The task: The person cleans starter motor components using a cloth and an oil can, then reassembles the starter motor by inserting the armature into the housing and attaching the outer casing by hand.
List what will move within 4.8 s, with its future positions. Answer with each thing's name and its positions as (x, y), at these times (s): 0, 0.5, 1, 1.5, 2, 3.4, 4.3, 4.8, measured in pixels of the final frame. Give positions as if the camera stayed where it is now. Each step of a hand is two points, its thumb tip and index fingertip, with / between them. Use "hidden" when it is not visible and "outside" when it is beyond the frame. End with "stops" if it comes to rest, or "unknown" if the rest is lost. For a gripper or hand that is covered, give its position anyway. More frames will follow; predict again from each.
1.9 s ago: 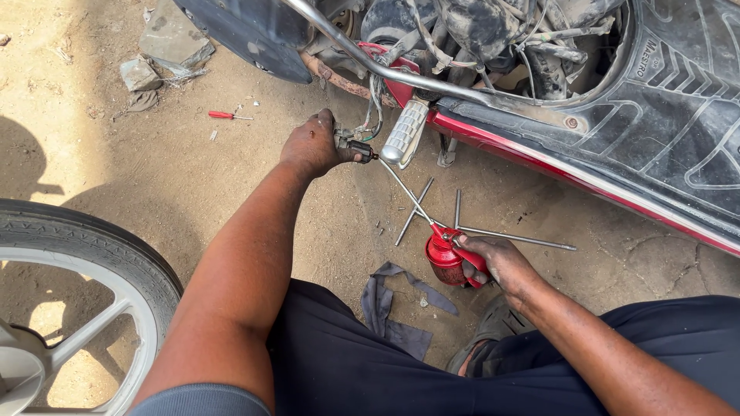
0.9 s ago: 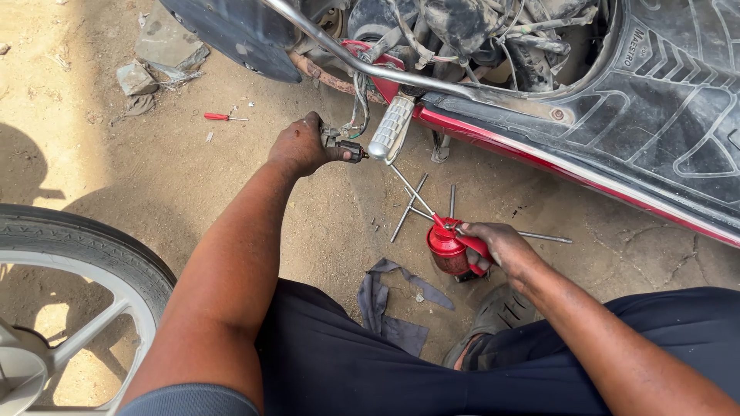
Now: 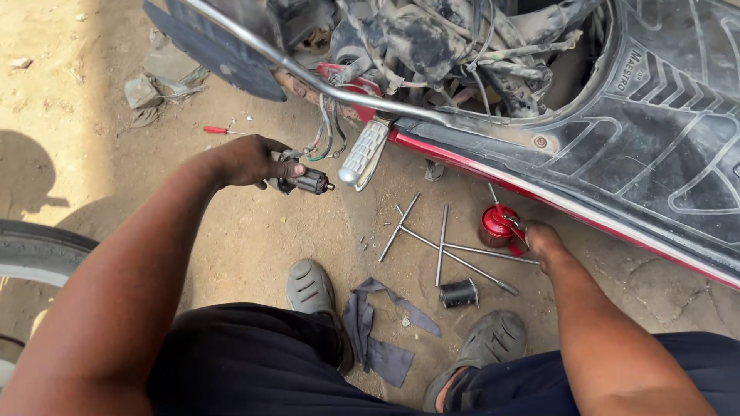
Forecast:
red oil can: (498, 226) (490, 211) stops
grey cloth rag: (372, 333) (372, 333) (372, 333) (372, 333) (372, 333) (334, 326) (314, 208) (338, 202)
starter motor armature with end plate: (303, 179) (288, 174) (279, 164) (276, 154) (286, 162) (269, 182) (287, 175) (283, 181)
left hand: (304, 172)/(288, 155) (290, 148)/(267, 170) (276, 119)/(248, 161) (265, 115)/(266, 150) (275, 118)/(267, 158) (269, 152)/(289, 170) (270, 146)/(282, 174) (267, 152)/(295, 167)
right hand: (521, 222)/(516, 228) (518, 209)/(514, 211) (508, 221)/(542, 201) (379, 193)/(382, 168) (333, 194)/(341, 139) (329, 318)/(343, 313) (334, 163)/(334, 154) (338, 147)/(344, 142)

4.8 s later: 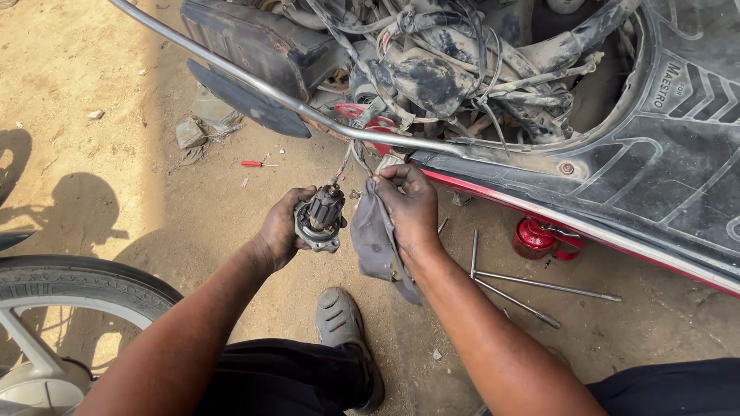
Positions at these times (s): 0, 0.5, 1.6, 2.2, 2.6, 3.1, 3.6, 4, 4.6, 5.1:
grey cloth rag: (376, 237) (357, 230) (341, 246) (343, 243) (316, 289) (334, 251) (346, 250) (343, 251) (357, 242) (302, 267)
starter motor armature with end plate: (323, 215) (320, 210) (325, 217) (324, 218) (320, 205) (316, 195) (319, 194) (320, 196) (306, 194) (323, 198)
left hand: (307, 188)/(334, 201) (300, 174)/(324, 215) (313, 179)/(328, 217) (315, 183)/(326, 216) (338, 197)/(300, 212) (331, 178)/(300, 208) (335, 178)/(303, 210) (336, 178)/(307, 210) (315, 171)/(300, 204) (334, 174)/(314, 207)
right hand: (375, 180)/(381, 175) (346, 196)/(339, 186) (331, 225)/(332, 212) (344, 211)/(348, 199) (323, 253)/(325, 246) (347, 224)/(349, 210) (358, 203)/(356, 199) (364, 203)/(363, 199) (358, 211)/(363, 197) (307, 265)/(320, 262)

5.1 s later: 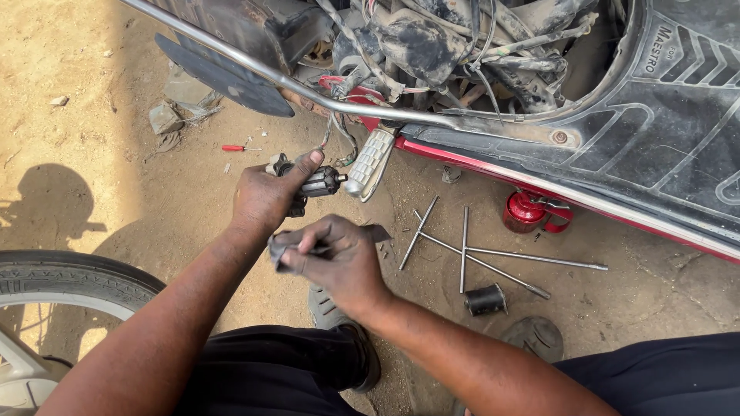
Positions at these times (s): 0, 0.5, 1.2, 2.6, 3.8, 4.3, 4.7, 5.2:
grey cloth rag: (289, 251) (346, 246) (360, 244) (366, 224) (371, 247) (357, 233) (349, 238) (354, 281)
starter motor armature with end plate: (309, 181) (290, 186) (297, 196) (304, 190) (317, 198) (305, 192) (308, 179) (286, 174)
left hand: (319, 157)/(299, 192) (282, 142)/(309, 191) (296, 160)/(310, 204) (305, 162)/(303, 200) (319, 175)/(309, 210) (306, 166)/(300, 204) (322, 171)/(289, 197) (281, 135)/(291, 182)
right hand: (295, 251)/(308, 247) (356, 221)/(342, 218) (339, 203)/(348, 185) (354, 199)/(353, 189) (354, 200)/(352, 190) (348, 199)/(355, 187) (329, 217)/(340, 206) (334, 245)/(325, 237)

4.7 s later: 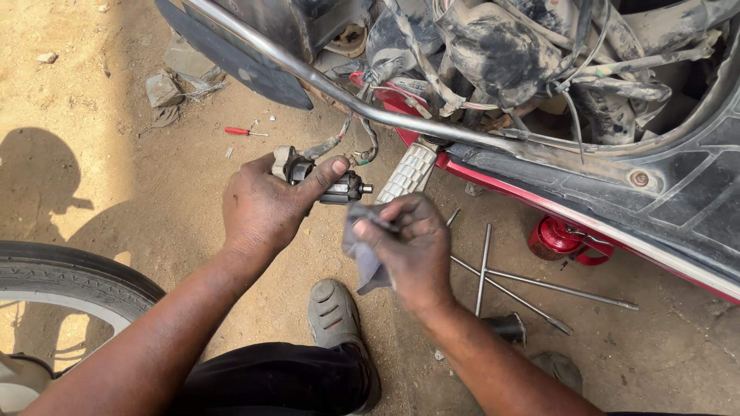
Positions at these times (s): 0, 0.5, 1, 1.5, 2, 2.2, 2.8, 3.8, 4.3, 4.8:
grey cloth rag: (365, 247) (371, 309) (383, 248) (359, 240) (397, 376) (412, 386) stops
starter motor armature with end plate: (327, 183) (301, 175) (292, 183) (310, 190) (311, 181) (323, 186) (327, 188) (350, 222) (365, 223) (368, 194)
black cylindrical motor casing: (505, 329) (505, 329) (505, 329) (505, 329) (505, 329) (505, 329) (481, 313) (454, 234) (418, 226) (428, 226)
left hand: (346, 175)/(302, 201) (300, 129)/(305, 182) (276, 128)/(308, 167) (301, 142)/(316, 195) (325, 152)/(304, 187) (335, 155)/(317, 198) (273, 126)/(324, 194) (286, 203)/(366, 199) (303, 204)/(379, 218) (335, 227)/(338, 202)
right hand: (351, 232)/(366, 221) (357, 267)/(347, 257) (389, 217)/(391, 164) (338, 187)/(339, 160) (365, 340)/(356, 315) (447, 310)/(435, 289) (477, 327)/(469, 283) (413, 225)/(396, 191) (382, 238)/(362, 188) (389, 207)/(385, 166)

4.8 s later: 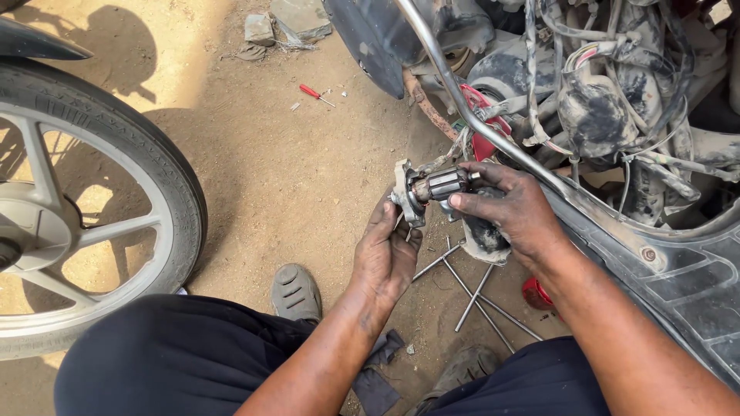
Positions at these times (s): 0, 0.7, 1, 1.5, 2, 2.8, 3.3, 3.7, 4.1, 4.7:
starter motor armature with end plate: (432, 187) (414, 195) (408, 200) (389, 185) (384, 189) (402, 213) (389, 211) (413, 208) (409, 211) (418, 220)
black cylindrical motor casing: (486, 231) (468, 234) (464, 231) (530, 208) (507, 215) (467, 250) (516, 252) (533, 313) (504, 259) (477, 240)
left hand: (389, 204)/(396, 184) (369, 192)/(388, 182) (367, 195)/(389, 185) (373, 198)/(387, 182) (373, 198)/(388, 181) (386, 200)/(407, 195) (375, 203)/(400, 199) (394, 204)/(417, 199) (397, 212)/(419, 206) (403, 215)/(425, 210)
right hand: (454, 204)/(456, 170) (424, 217)/(444, 184) (415, 222)/(440, 190) (563, 163)/(529, 157) (520, 188)/(523, 162) (481, 301)/(485, 267) (503, 312)/(560, 258) (514, 378)/(596, 346) (483, 320)/(541, 266) (466, 283)/(480, 238)

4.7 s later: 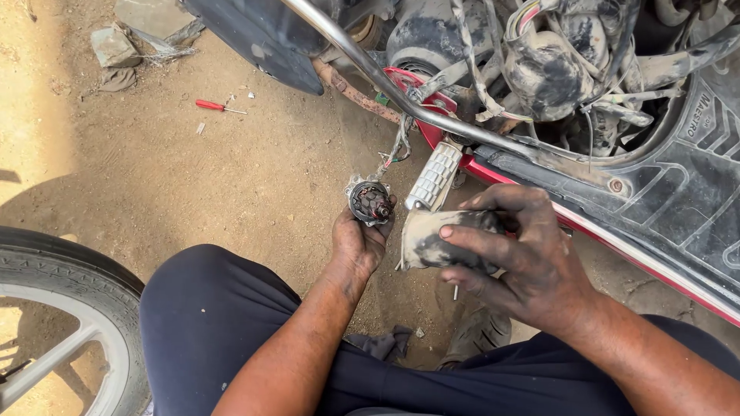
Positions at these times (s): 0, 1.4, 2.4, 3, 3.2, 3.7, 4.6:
black cylindrical motor casing: (451, 240) (440, 251) (404, 238) (406, 215) (405, 208) (420, 215) (394, 223)
right hand: (450, 278)/(452, 235) (440, 270)/(437, 226) (405, 287)/(411, 216) (405, 251)/(415, 186) (405, 245)/(414, 179) (424, 250)/(430, 191) (398, 262)/(401, 201)

